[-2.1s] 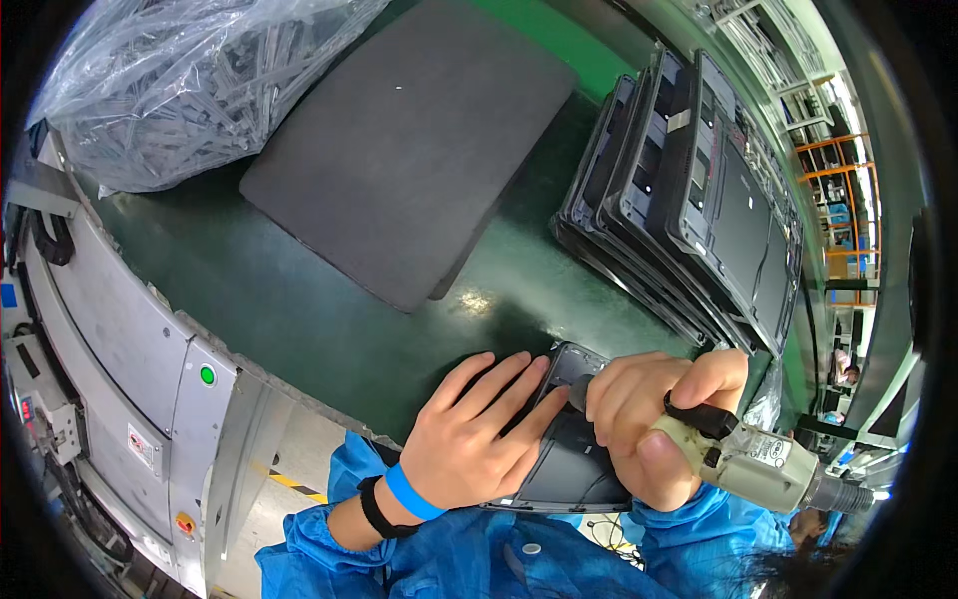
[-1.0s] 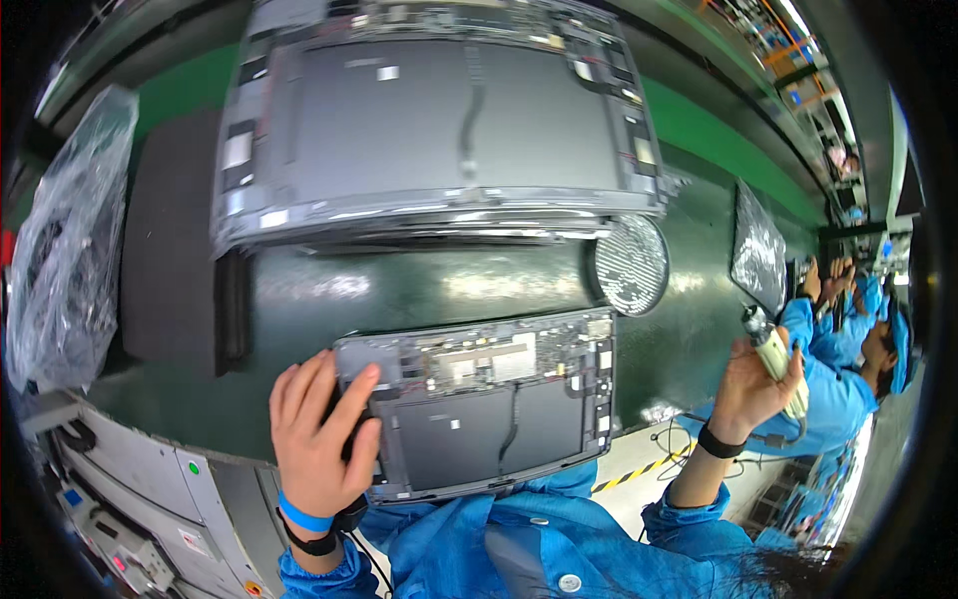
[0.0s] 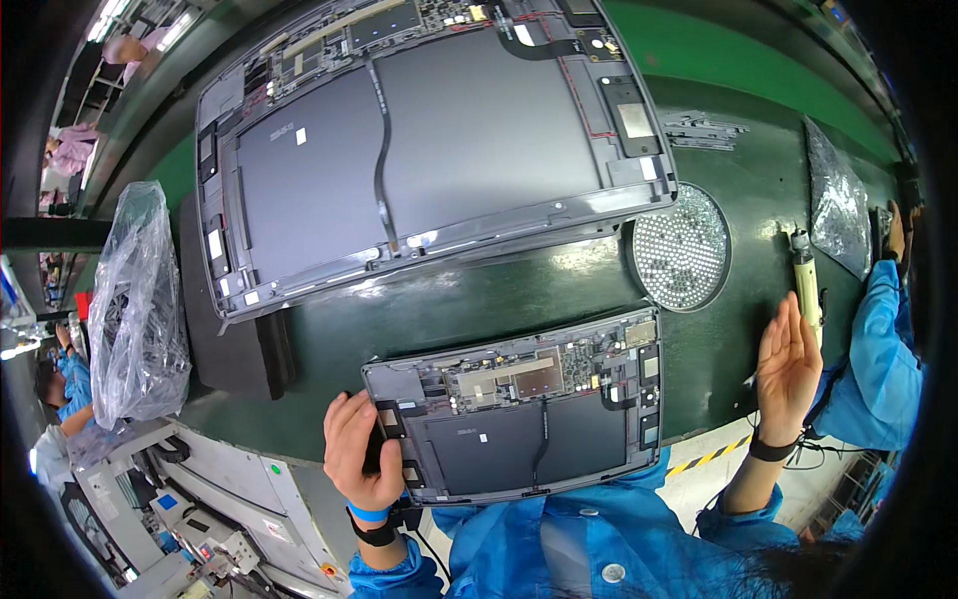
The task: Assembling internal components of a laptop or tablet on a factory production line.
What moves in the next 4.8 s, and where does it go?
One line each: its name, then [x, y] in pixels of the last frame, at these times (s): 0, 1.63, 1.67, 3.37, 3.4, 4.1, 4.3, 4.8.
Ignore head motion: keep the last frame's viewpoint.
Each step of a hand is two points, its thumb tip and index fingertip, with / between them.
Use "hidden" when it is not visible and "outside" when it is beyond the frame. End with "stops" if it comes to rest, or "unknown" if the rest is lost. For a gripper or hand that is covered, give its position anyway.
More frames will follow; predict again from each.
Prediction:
open tablet chassis: [519, 407] [586, 413] [588, 418] hidden hidden outside stops
open tablet chassis: [427, 142] [427, 142] [427, 142] [363, 124] [363, 127] [318, 363] [378, 448] [416, 497]
left hand: [389, 443]/[377, 405] [395, 445]/[375, 404] [397, 445]/[377, 403] [447, 469]/[438, 441] [467, 458]/[456, 422] [435, 455]/[361, 417] [443, 523]/[389, 493] [442, 560]/[393, 536]
right hand: [807, 323]/[792, 297] [638, 429]/[649, 380] [637, 431]/[649, 382] outside outside [417, 229]/[403, 219] [463, 466]/[423, 445] [454, 516]/[406, 466]

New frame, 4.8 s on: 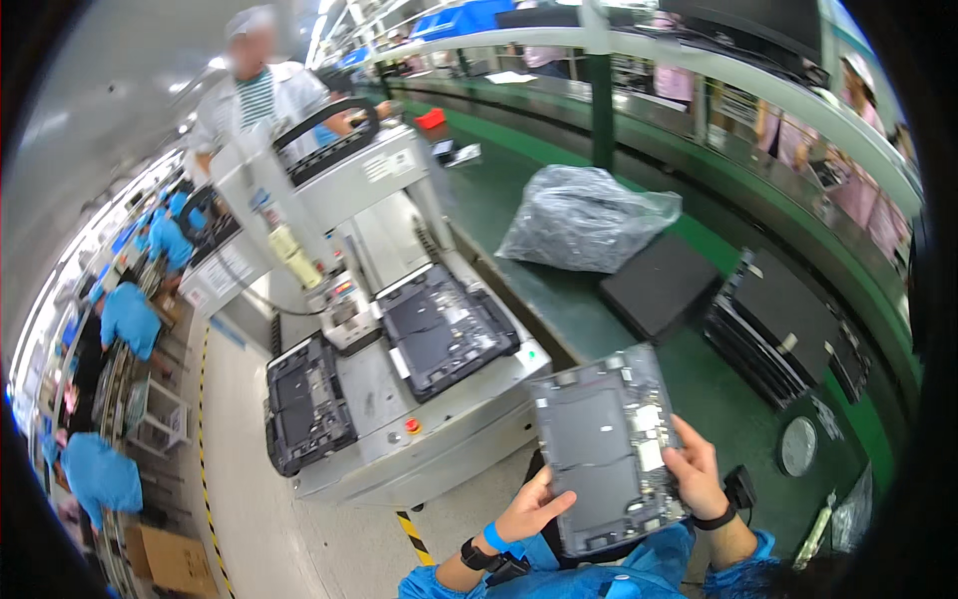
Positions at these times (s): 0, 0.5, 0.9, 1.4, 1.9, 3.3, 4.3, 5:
open tablet chassis: [609, 449] [711, 455] [693, 446] [689, 447] [691, 447] [662, 407] [420, 325] [417, 326]
open tablet chassis: [440, 326] [435, 331] [430, 337] [426, 338] [425, 323] [645, 294] stops
left hand: [573, 496]/[570, 453] [392, 337]/[386, 338] [383, 340]/[377, 348] [380, 336]/[375, 354] [384, 306]/[379, 319] [538, 352]/[542, 324] [425, 376]/[379, 349] [423, 382]/[376, 365]
right hand: [664, 453]/[666, 415] [749, 463]/[754, 437] [732, 455]/[737, 430] [730, 457]/[736, 433] [730, 459]/[737, 434] [707, 429]/[715, 388] [411, 274]/[408, 252] [421, 297]/[422, 269]

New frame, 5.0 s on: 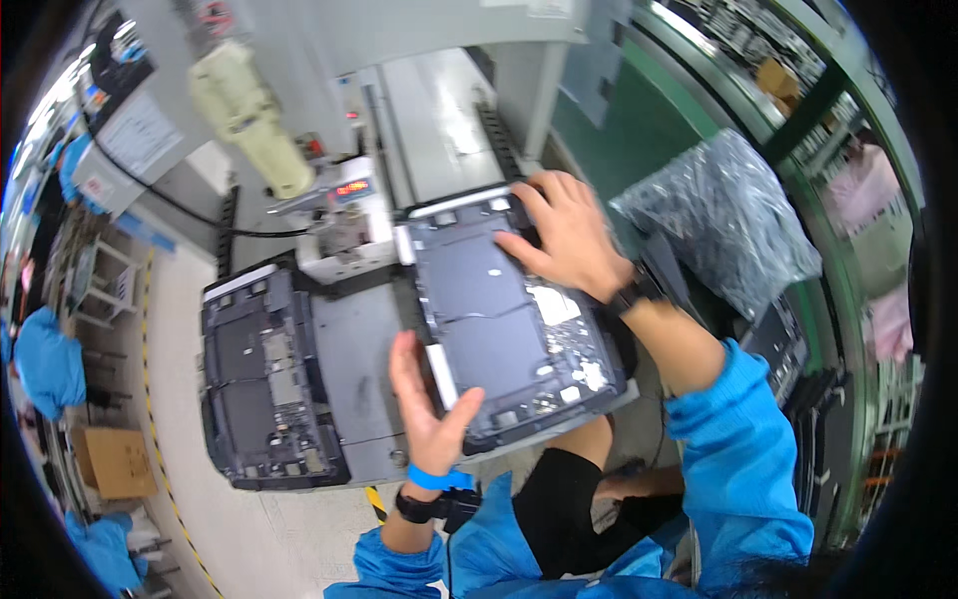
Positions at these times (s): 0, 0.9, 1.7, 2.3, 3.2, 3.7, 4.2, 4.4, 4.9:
open tablet chassis: [512, 314] [507, 314] [445, 101] stops
open tablet chassis: [266, 374] [266, 374] [266, 374] [266, 374] [271, 374] [262, 378] [441, 508] [620, 491] [770, 486]
black foam sheet: [841, 455] [841, 455] [841, 455] [841, 455] [841, 455] [841, 455] [841, 455] [841, 455] [823, 432]
left hand: [482, 394]/[403, 335] [493, 303]/[453, 231] [340, 428]/[301, 386] [312, 365]/[279, 316] [246, 370]/[229, 386] [224, 373]/[233, 362] [375, 539]/[365, 482] [543, 531]/[550, 467] [726, 528]/[741, 472]
right hand: [509, 237]/[523, 189] [517, 269]/[527, 221] [595, 423]/[616, 379] [593, 435]/[607, 407] [363, 413]/[365, 401] [364, 423]/[362, 409] [576, 552]/[573, 509] [768, 480]/[769, 480] [841, 465]/[848, 457]

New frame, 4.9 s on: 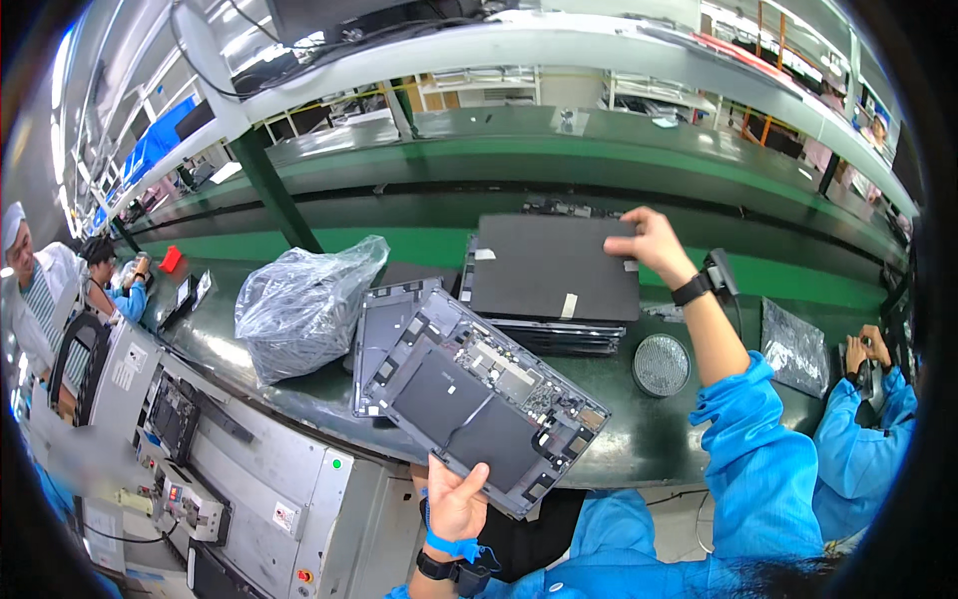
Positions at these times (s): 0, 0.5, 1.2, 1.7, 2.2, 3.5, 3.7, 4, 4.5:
open tablet chassis: [486, 401] [523, 477] [540, 418] stops
black foam sheet: [554, 267] [543, 407] hidden hidden hidden hidden hidden hidden hidden
open tablet chassis: hidden [536, 283] [535, 291] [426, 486] [240, 593] [253, 595] [257, 595] outside outside
left hand: [487, 467]/[449, 425] [518, 525]/[483, 507] [518, 481]/[517, 468] [415, 514]/[382, 482] outside outside [226, 587]/[195, 570] [228, 597]/[203, 581] outside/[215, 589]
right hand: [608, 245]/[621, 221] [638, 468]/[626, 448] [571, 337]/[570, 331] [467, 513]/[441, 481] [225, 584]/[207, 557] [223, 587]/[197, 563] [221, 585]/[197, 563] [220, 584]/[199, 559] outside/[220, 579]

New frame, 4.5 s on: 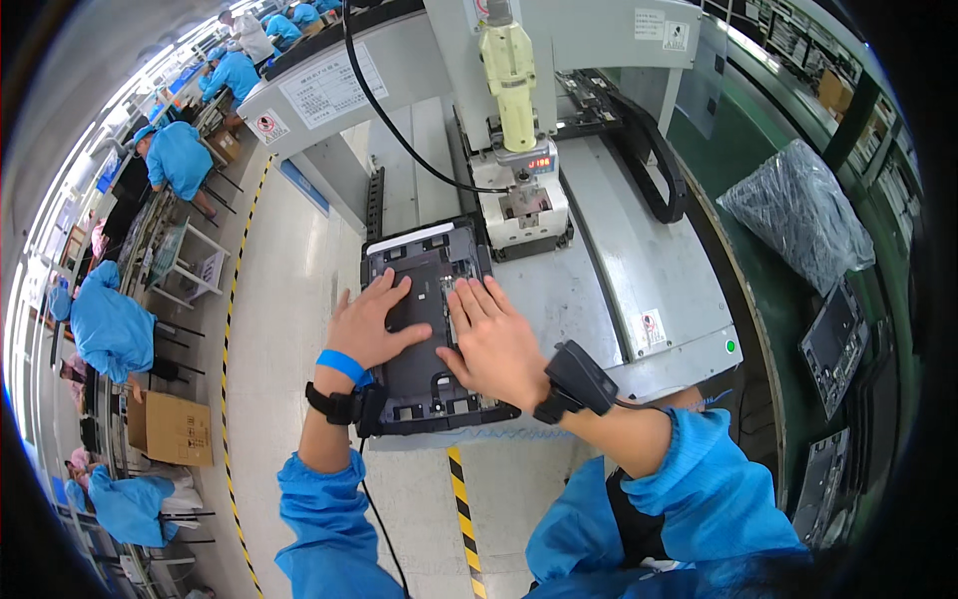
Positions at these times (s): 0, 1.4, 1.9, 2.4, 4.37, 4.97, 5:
open tablet chassis: [822, 485] [822, 485] [822, 485] [822, 485] [817, 519] stops
left hand: [431, 343]/[408, 284] [356, 404]/[360, 394] [362, 409]/[366, 402] [355, 442]/[366, 423] [765, 528]/[765, 486] [749, 542]/[755, 495] [749, 544]/[755, 497]
right hand: [444, 350]/[458, 294] [689, 393]/[712, 351] [692, 385]/[711, 348] [687, 529]/[699, 508] [790, 576]/[805, 555] stops

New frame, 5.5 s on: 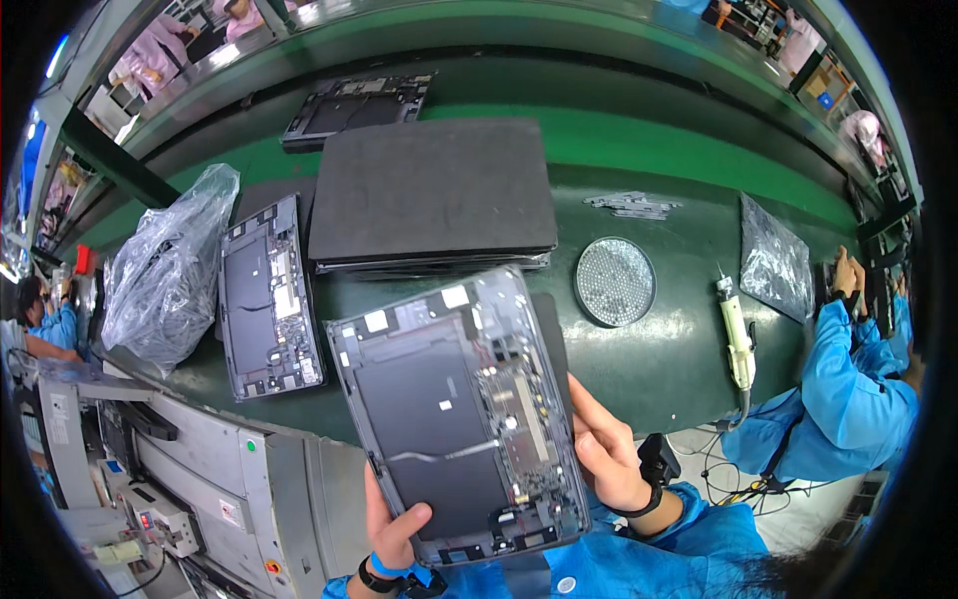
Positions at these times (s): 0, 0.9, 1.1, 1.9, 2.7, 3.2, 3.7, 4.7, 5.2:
open tablet chassis: [457, 419] [508, 461] [515, 461] [521, 466] [513, 479] [498, 492] [494, 501] [525, 439] [492, 434]
black foam sheet: [552, 352] [447, 386] [447, 385] [462, 386] [438, 393] [438, 400] [449, 396] [497, 343] hidden
left hand: [428, 508]/[386, 437] [416, 509]/[398, 460] [422, 509]/[406, 461] [395, 493]/[397, 456] [377, 507]/[385, 462] [396, 531]/[389, 477] [390, 540]/[389, 476] [415, 480]/[429, 438] [408, 481]/[417, 428]
right hand: [572, 444]/[573, 371] [634, 391]/[629, 338] [644, 384]/[639, 336] [662, 414]/[646, 348] [659, 421]/[644, 350] [671, 417]/[650, 352] [671, 409]/[647, 352] [664, 353]/[651, 312] [616, 373]/[619, 331]

